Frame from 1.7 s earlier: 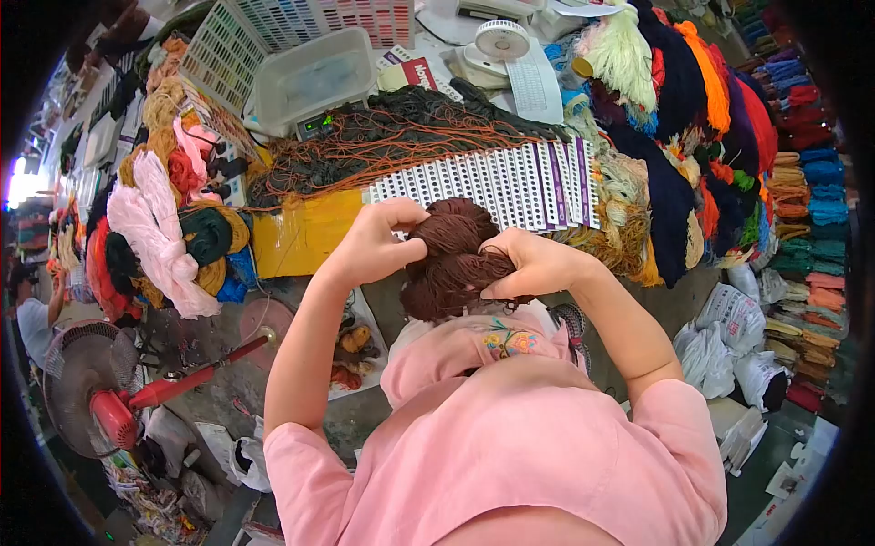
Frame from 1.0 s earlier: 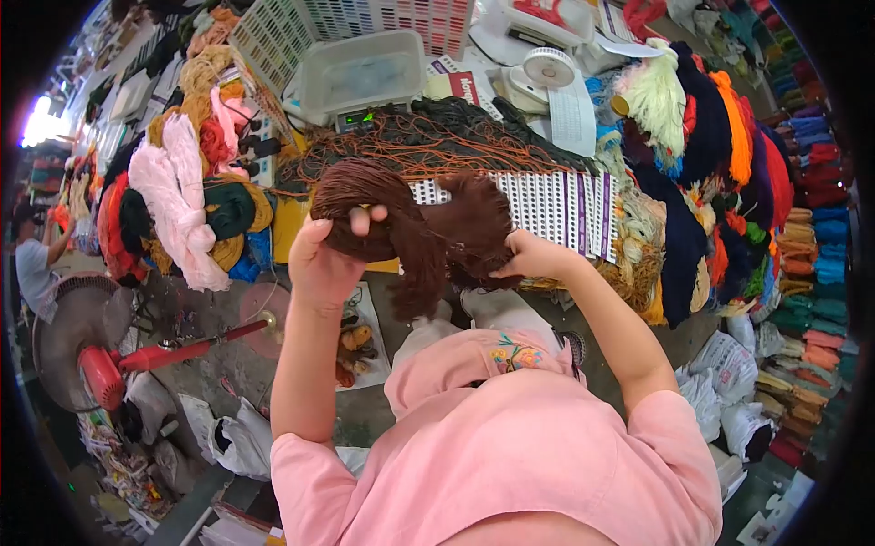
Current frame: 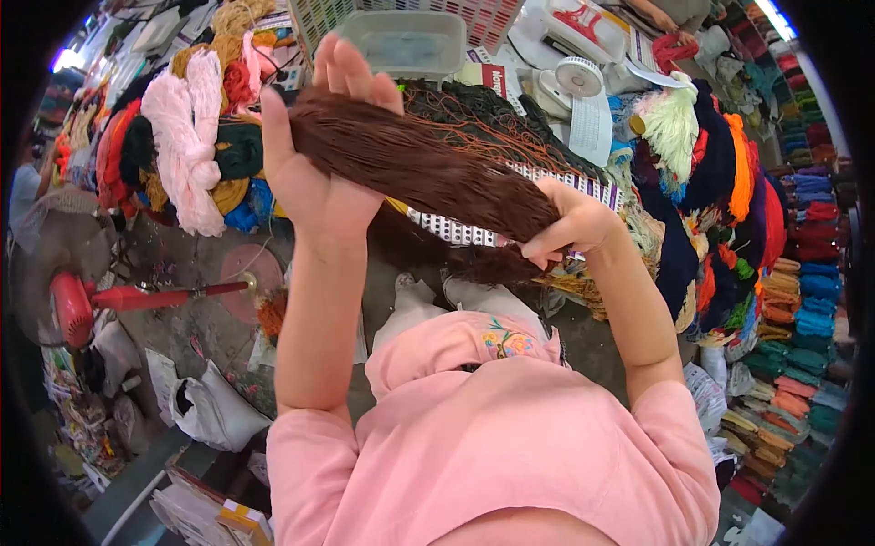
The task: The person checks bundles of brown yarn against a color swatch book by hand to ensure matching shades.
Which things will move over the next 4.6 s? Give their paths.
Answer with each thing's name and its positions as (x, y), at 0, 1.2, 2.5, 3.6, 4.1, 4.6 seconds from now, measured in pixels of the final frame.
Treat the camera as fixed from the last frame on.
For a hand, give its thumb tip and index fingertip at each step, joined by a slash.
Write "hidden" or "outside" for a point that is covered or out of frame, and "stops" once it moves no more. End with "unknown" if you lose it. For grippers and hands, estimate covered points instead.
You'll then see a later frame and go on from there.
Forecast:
brown yarn skein: (417, 171) (425, 273) (457, 255) (461, 248) (482, 240) (460, 219)
left hand: (253, 100)/(324, 41) (441, 263)/(478, 245) (468, 236)/(506, 241) (488, 235)/(498, 231) (496, 223)/(504, 236) (402, 179)/(411, 185)
right hand: (535, 257)/(507, 238) (473, 274)/(461, 274) (513, 277)/(502, 271) (524, 243)/(502, 240) (525, 254)/(525, 251) (649, 199)/(650, 195)

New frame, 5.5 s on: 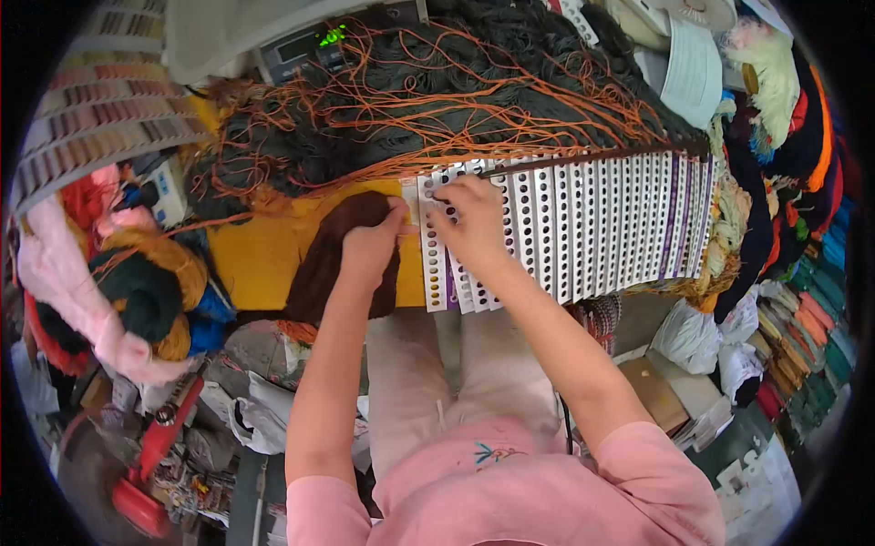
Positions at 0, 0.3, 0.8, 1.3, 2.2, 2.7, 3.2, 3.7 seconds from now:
brown yarn skein: (342, 246) (375, 230) (383, 230) (364, 249) (309, 480) outside outside outside
loose brown yarn strands: (533, 165) (551, 165) (531, 174) (510, 179) (282, 211) stops
left hand: (397, 215)/(402, 211) (427, 228)/(419, 230) (411, 199)/(416, 202) (390, 207)/(396, 214) (273, 478)/(342, 435) outside outside outside
right hand: (437, 210)/(441, 199) (456, 210)/(454, 191) (440, 231)/(444, 196) (435, 216)/(439, 186) (353, 498)/(346, 493) outside outside outside

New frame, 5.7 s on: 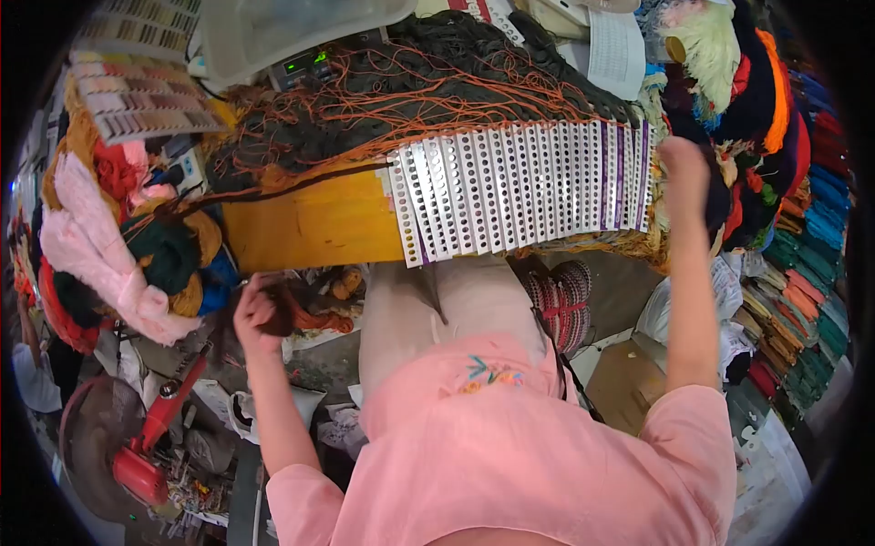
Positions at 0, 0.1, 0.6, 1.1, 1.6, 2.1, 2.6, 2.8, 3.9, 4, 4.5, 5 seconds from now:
brown yarn skein: (271, 311) (287, 269) (349, 204) (363, 195) (348, 208) (264, 294) (311, 360) (323, 390) (324, 398) stops
left hand: (243, 291)/(248, 281) (294, 239)/(299, 235) (398, 183)/(402, 180) (371, 171)/(377, 173) (336, 183)/(337, 190) (223, 288)/(239, 268) (280, 339)/(344, 303) (291, 376)/(369, 339) (326, 377)/(360, 376) (317, 378)/(361, 382) (311, 374)/(369, 365) (303, 375)/(351, 366)
right hand: (669, 154)/(662, 149) (554, 155)/(551, 150) (424, 177)/(421, 160) (415, 186)/(414, 162) (407, 180)/(408, 153) (408, 196)/(409, 171) (369, 342)/(361, 346) (364, 375)/(359, 375) (401, 402)/(389, 394) (401, 412)/(385, 405) (374, 402)/(367, 397) (385, 398)/(371, 388)

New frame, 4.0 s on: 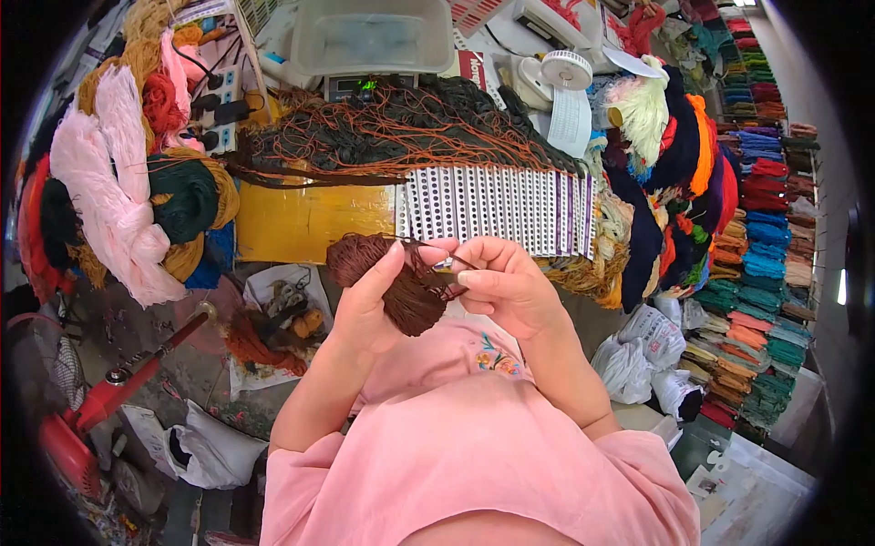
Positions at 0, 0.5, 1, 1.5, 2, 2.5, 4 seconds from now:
brown yarn skein: (390, 280) (387, 278) (384, 282) (405, 279) (411, 257) (291, 286) (400, 194)
left hand: (396, 248)/(437, 247) (391, 243)/(442, 238) (382, 245)/(429, 237) (409, 251)/(455, 249) (410, 232)/(425, 245) (233, 282)/(248, 268) (398, 174)/(406, 169)
right hand: (472, 264)/(460, 259) (441, 272)/(434, 269) (456, 258)/(444, 253) (468, 276)/(462, 274) (600, 242)/(598, 237) (647, 195)/(643, 193) (429, 194)/(430, 180)

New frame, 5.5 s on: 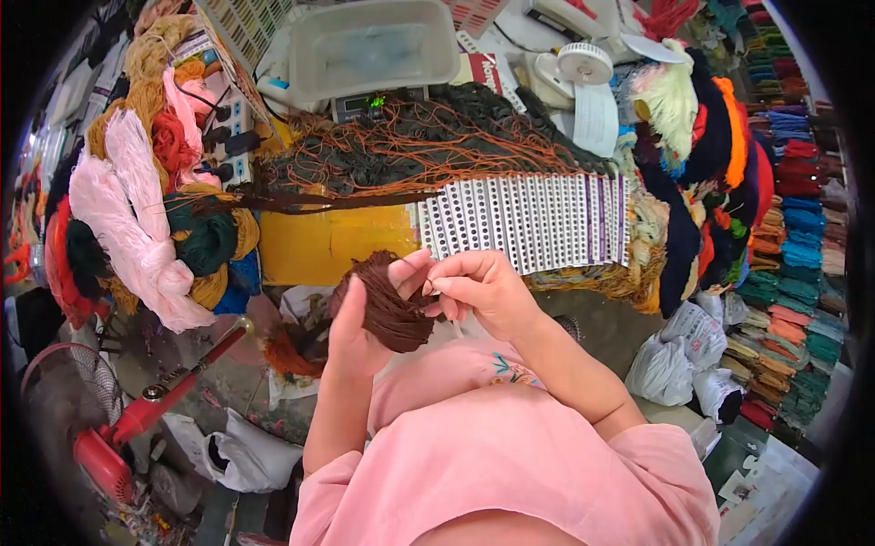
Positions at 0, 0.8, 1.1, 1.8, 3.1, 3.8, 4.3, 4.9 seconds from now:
brown yarn skein: (387, 300) (377, 318) (387, 316) (367, 322) (355, 324) (380, 327) (384, 334) (387, 329)
left hand: (353, 274)/(419, 256) (356, 279)/(431, 270) (369, 276)/(442, 270) (359, 301)/(423, 272) (332, 286)/(404, 280) (354, 290)/(430, 285) (365, 295)/(440, 285) (408, 326)/(426, 324)
right hand: (437, 284)/(428, 290) (434, 319)/(432, 317) (433, 314)/(430, 314) (418, 308)/(409, 311) (417, 330)/(406, 327) (435, 315)/(420, 313) (430, 327)/(422, 322) (472, 330)/(466, 327)

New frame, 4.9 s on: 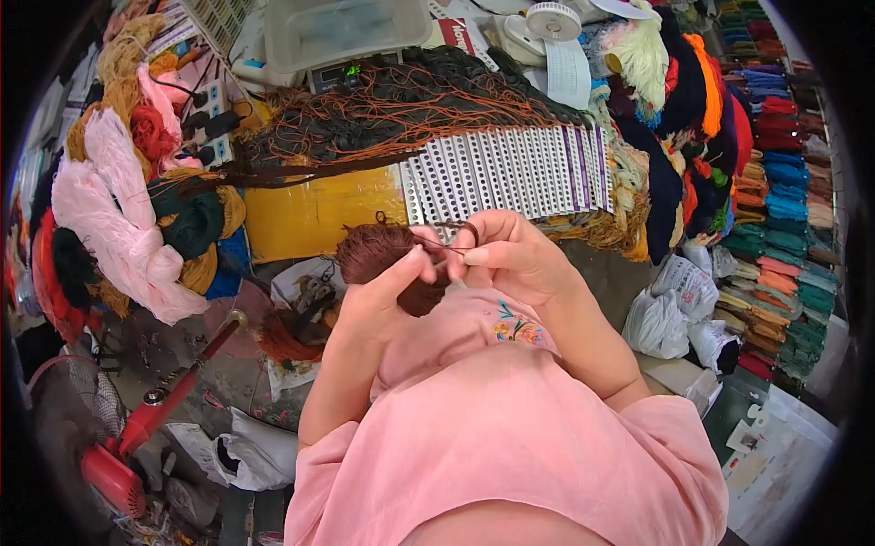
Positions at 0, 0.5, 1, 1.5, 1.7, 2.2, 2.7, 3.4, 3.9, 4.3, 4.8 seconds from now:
brown yarn skein: (387, 263) (363, 235) (320, 265) (377, 186) (405, 168) (412, 158) (297, 226) (365, 243) (392, 268) (386, 274) (380, 267)
left hand: (409, 257)/(426, 255) (339, 217)/(344, 232) (285, 240)/(299, 230) (423, 178)/(421, 173) (430, 152)/(432, 154) (416, 150)/(422, 143) (239, 185)/(242, 190) (345, 230)/(369, 210) (346, 242)/(421, 209) (346, 236)/(419, 209) (394, 246)/(425, 220)
right hand: (474, 252)/(467, 250) (562, 230)/(562, 229) (605, 137)/(603, 137) (450, 162)/(450, 150) (444, 174)/(442, 151) (447, 162)/(444, 150) (435, 168)/(437, 143) (445, 171)/(446, 148) (453, 236)/(444, 239) (437, 265)/(431, 260) (448, 258)/(445, 261)

